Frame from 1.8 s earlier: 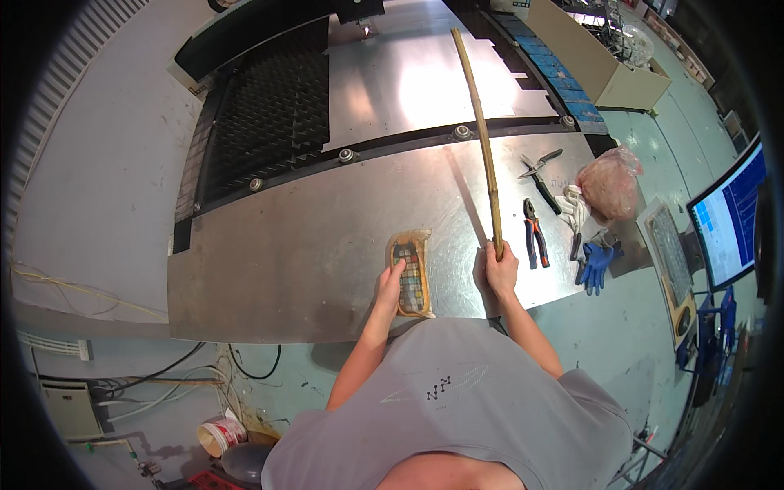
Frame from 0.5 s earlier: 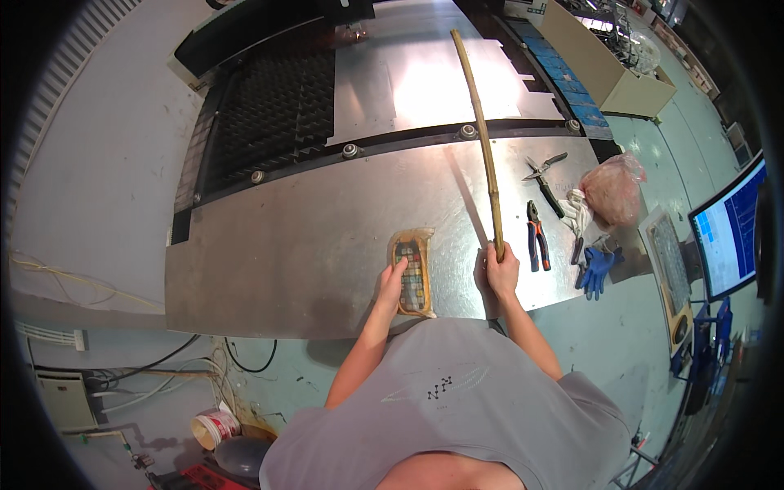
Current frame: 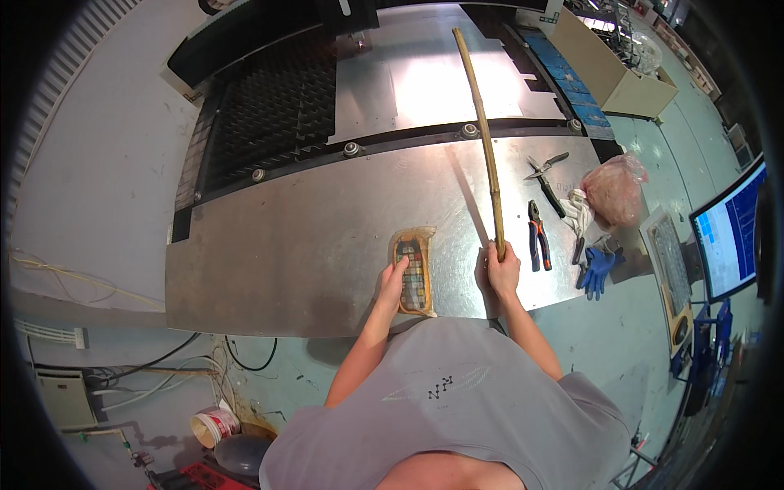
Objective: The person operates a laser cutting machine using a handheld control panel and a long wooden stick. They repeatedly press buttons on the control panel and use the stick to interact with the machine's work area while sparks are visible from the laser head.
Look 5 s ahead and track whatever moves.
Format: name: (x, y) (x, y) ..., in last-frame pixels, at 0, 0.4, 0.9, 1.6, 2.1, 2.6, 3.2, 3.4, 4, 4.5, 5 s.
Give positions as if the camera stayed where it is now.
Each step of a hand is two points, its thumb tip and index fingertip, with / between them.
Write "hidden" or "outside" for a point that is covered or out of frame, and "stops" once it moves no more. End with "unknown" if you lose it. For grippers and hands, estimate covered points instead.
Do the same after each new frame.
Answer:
long bamboo stick: (486, 137) (486, 137) (486, 136) (488, 137) (489, 136) (489, 136) (515, 137) (519, 137) (512, 135) (513, 136) (478, 136)

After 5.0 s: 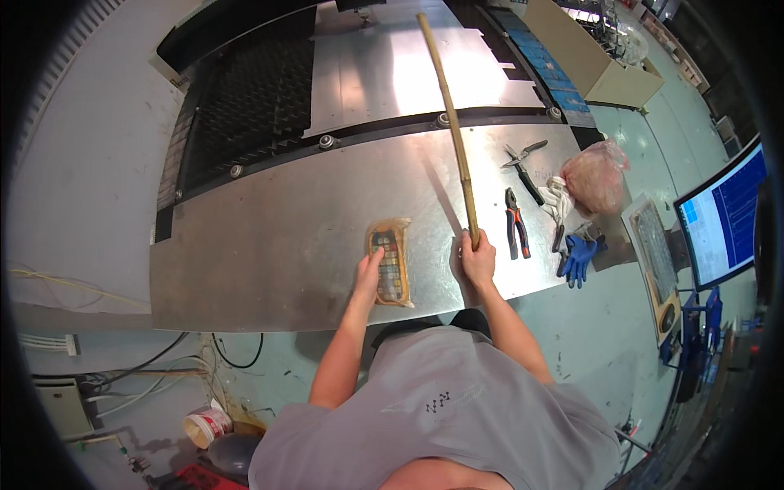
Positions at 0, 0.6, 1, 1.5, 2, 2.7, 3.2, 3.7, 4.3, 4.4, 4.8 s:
long bamboo stick: (454, 125) (397, 137) (391, 145) (415, 133) (424, 140) (476, 156) (489, 154) (554, 161) (524, 163) stops
yellow handheld control panel in plastic wrap: (390, 262) (379, 259) (379, 260) (400, 264) (400, 266) (365, 273) stops
left hand: (380, 247)/(388, 248) (364, 247)/(369, 247) (363, 248)/(369, 249) (395, 249)/(401, 249) (403, 255)/(397, 251) (331, 305)/(322, 295) (331, 307)/(323, 296) (334, 308)/(325, 296) (323, 299)/(315, 291) (322, 299)/(314, 291) (319, 298)/(308, 287)
right hand: (465, 232)/(467, 234) (447, 243)/(451, 237) (444, 243)/(448, 236) (461, 233)/(467, 228) (466, 251)/(475, 247) (485, 277)/(492, 277) (489, 276)/(494, 279) (502, 273)/(502, 277) (485, 272)/(490, 278) stops

